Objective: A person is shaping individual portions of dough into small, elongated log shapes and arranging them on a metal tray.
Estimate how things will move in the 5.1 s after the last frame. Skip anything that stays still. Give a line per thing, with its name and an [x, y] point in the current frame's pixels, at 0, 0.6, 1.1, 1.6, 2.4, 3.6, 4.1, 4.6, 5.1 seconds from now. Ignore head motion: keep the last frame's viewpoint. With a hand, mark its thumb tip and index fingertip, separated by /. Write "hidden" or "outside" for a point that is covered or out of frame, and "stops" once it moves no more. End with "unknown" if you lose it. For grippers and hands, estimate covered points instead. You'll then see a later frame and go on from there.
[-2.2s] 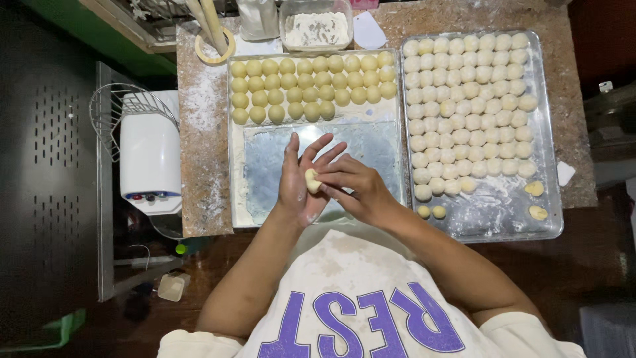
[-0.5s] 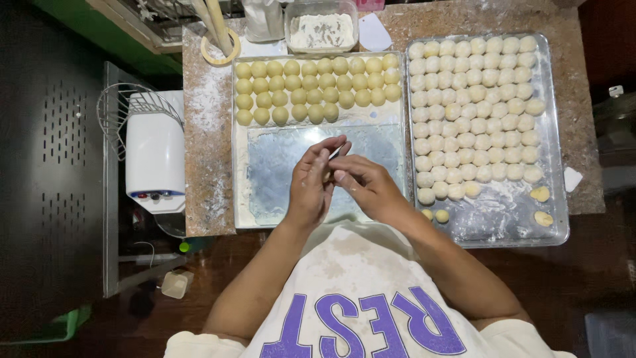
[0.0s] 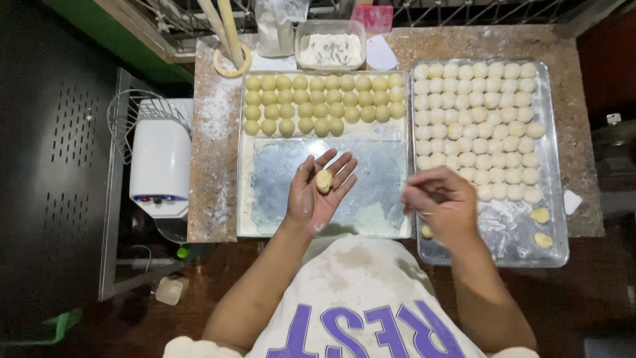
yellow dough piece: [324, 180] [328, 178] [332, 176] hidden hidden hidden [306, 178] stops
left hand: [311, 154]/[335, 149] [332, 156]/[350, 141] [336, 176]/[334, 159] [332, 184]/[325, 162] [325, 182]/[329, 167] [315, 185]/[316, 179] [309, 198]/[305, 179] [285, 266]/[300, 251] [325, 204]/[317, 182]
right hand: [395, 195]/[397, 177] [336, 183]/[334, 179] [341, 172]/[337, 167] [365, 180]/[368, 169] stops

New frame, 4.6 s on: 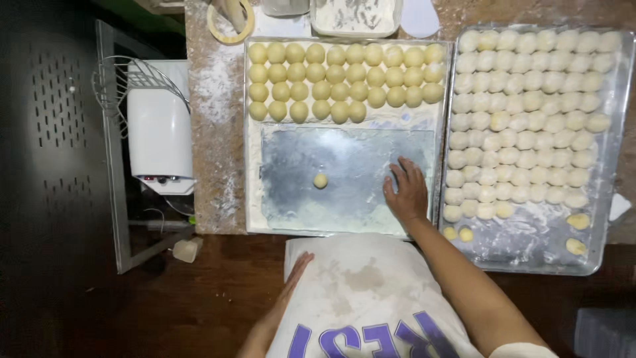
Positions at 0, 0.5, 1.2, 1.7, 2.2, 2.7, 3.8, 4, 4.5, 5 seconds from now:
left hand: [299, 279]/[314, 255] [342, 211]/[333, 188] [332, 187]/[339, 172] [341, 181]/[342, 173] [322, 174]/[320, 171] [311, 186]/[307, 180] [324, 159]/[318, 159] [328, 182]/[324, 181] [342, 165]/[336, 166] [328, 176]/[321, 179]

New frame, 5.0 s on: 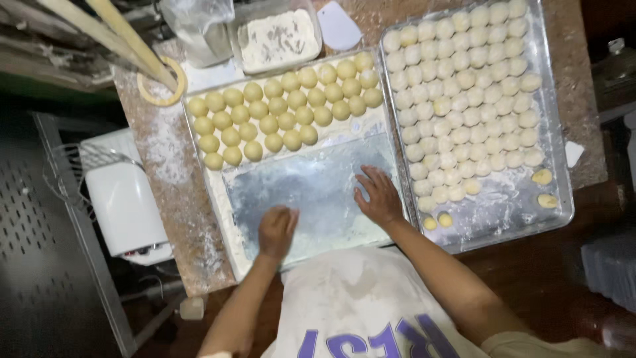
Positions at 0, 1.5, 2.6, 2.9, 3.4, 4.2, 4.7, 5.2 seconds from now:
yellow dough piece: hidden hidden hidden hidden hidden [293, 223] [358, 217] [466, 218]
left hand: [297, 209]/[292, 214] [300, 202]/[295, 207] [296, 200]/[291, 198] [299, 198]/[295, 198] [309, 203]/[304, 208] [246, 229]/[248, 222] [267, 259]/[267, 253] [281, 220]/[281, 214]
right hand: [353, 191]/[353, 180] [354, 189]/[354, 178] [363, 195]/[367, 194] [367, 187]/[372, 189] [369, 192]/[370, 190] [306, 226]/[300, 210] [355, 228]/[352, 212] [482, 226]/[493, 201]

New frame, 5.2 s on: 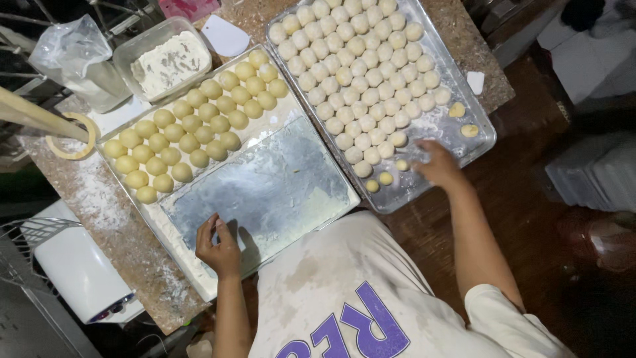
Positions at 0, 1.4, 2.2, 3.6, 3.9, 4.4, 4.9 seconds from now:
yellow dough piece: [470, 130] [232, 217] [233, 231] [230, 209] [234, 205] [237, 214] [231, 233]
left hand: [219, 222]/[217, 216] [173, 204]/[203, 166] [179, 203]/[219, 171] [189, 195]/[203, 172] [188, 189]/[208, 165] [169, 199]/[195, 163] [162, 209]/[194, 177]
right hand: [416, 169]/[418, 143] [239, 227]/[232, 208] [232, 240]/[224, 234] [233, 213]/[228, 210] [236, 205]/[228, 192] [236, 210]/[226, 195] [235, 233]/[222, 223]

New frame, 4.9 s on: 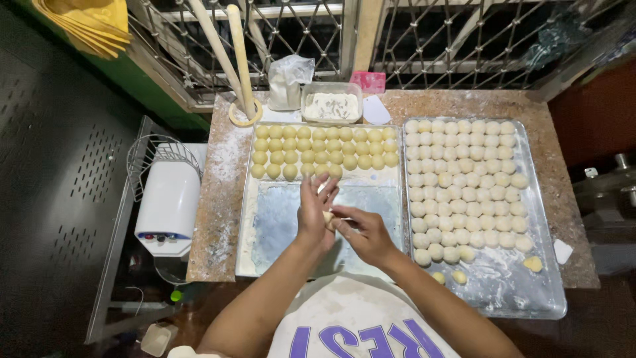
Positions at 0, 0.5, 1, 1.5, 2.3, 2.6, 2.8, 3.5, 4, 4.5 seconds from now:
yellow dough piece: [329, 219] [335, 215] [333, 219] [325, 227] [331, 227] [327, 216] [327, 225] [345, 226] [349, 235] [359, 248]
left hand: [305, 174]/[326, 171] [318, 181]/[339, 177] [310, 175]/[344, 173] [300, 172]/[339, 171] [305, 175]/[340, 172] [307, 181]/[331, 159] [308, 179]/[341, 172] [369, 229]/[359, 194] [367, 233]/[365, 223] [384, 253]/[384, 230]
right hand: [336, 218]/[333, 206] [339, 217]/[333, 209] [335, 226]/[331, 214] [331, 232]/[330, 220] [334, 222]/[333, 213] [336, 220]/[328, 212] [330, 227]/[328, 214] [366, 214]/[348, 208] [372, 226]/[371, 202] [364, 234]/[358, 215]

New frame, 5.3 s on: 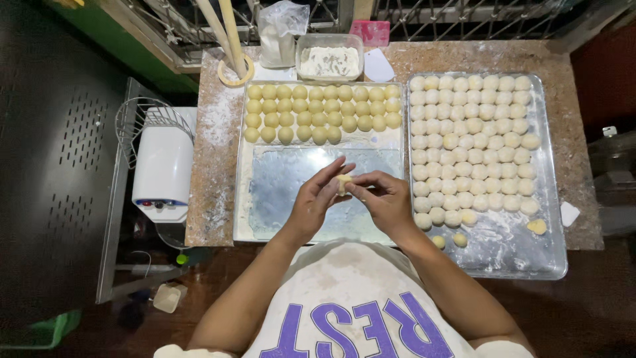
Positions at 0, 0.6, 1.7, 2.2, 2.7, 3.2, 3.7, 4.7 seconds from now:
yellow dough piece: [343, 183] [335, 176] hidden hidden hidden [293, 175] hidden hidden
left hand: [337, 179]/[345, 160] [333, 180]/[332, 169] [333, 184]/[331, 161] [332, 176]/[335, 166] [315, 177]/[313, 172] [305, 184]/[306, 180] [318, 187]/[317, 184] [317, 175]/[313, 174]
right hand: [347, 187]/[350, 178] [342, 182]/[342, 174] [371, 180]/[377, 170] [379, 177]/[379, 168] stops

